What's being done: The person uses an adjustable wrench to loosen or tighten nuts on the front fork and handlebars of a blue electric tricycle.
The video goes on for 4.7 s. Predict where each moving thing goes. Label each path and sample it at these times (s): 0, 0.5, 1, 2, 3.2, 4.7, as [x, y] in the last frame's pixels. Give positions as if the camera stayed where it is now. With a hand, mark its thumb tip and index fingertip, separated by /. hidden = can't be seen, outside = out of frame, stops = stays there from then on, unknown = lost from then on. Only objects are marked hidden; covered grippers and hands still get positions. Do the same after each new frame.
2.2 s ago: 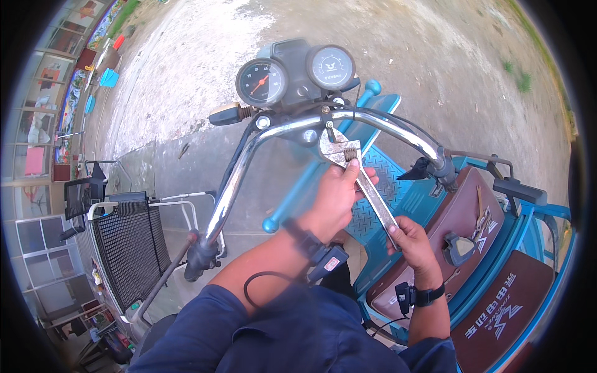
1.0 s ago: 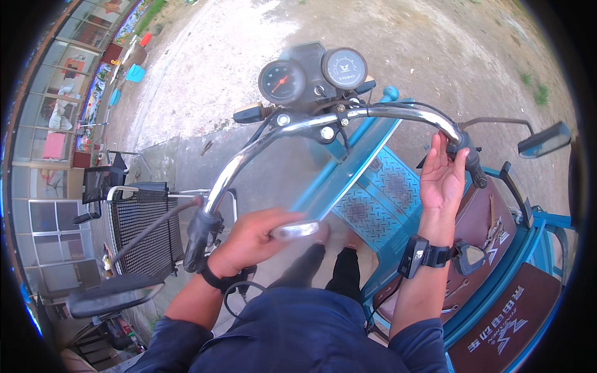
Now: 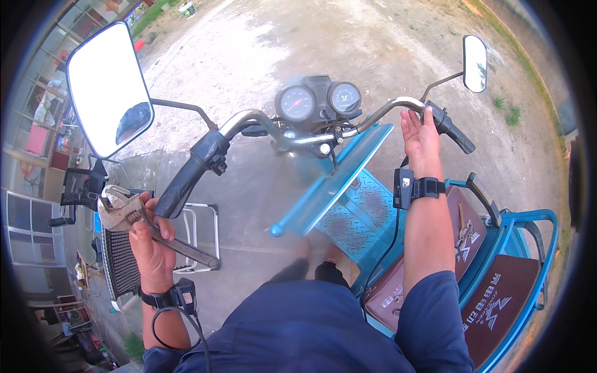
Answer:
left hand: [135, 218]/[145, 194] [170, 210]/[164, 197] [169, 209]/[161, 196] [164, 206]/[157, 194] stops
right hand: [428, 108]/[418, 109] [344, 145]/[351, 145] [337, 141]/[350, 145] [341, 144]/[349, 143] stops

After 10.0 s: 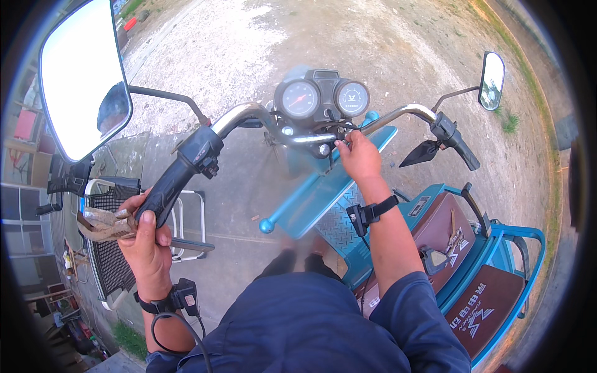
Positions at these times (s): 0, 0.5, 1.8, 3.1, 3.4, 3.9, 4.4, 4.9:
right hand: [341, 145]/[347, 142] [340, 146]/[345, 140] [344, 148]/[344, 140] [341, 132]/[347, 130] stops

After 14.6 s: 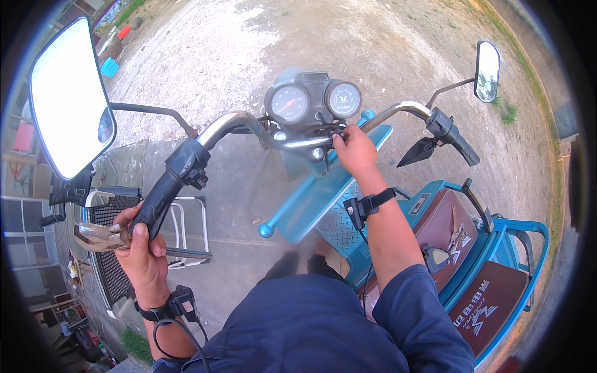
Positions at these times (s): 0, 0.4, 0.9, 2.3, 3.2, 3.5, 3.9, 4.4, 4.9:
adjustable wrench: [132, 242] [129, 240] [128, 237] [133, 244] [134, 242] [140, 244] [142, 251] [163, 272] [173, 276]
chrome handlebar with mirrors: [312, 143] [318, 141] [289, 140] [316, 144] [326, 169] [321, 175] [312, 166] [308, 170] [315, 166]
small metal clamp with bolts: [340, 134] [384, 184] [408, 288] [411, 292] stops
left hand: [137, 223]/[132, 208] [135, 221]/[130, 205] [113, 211]/[115, 195] [133, 224]/[128, 207] [124, 216]/[123, 198] [126, 217]/[128, 203] [137, 231]/[138, 219] [162, 254]/[161, 243] [177, 262]/[173, 245]
right hand: [335, 137]/[346, 134] [392, 174]/[385, 181] [410, 282]/[406, 283] [466, 219]/[470, 211] [480, 137]/[477, 136] [481, 128]/[477, 128] [481, 113]/[477, 113] [474, 89]/[471, 89] [469, 89]/[466, 90]

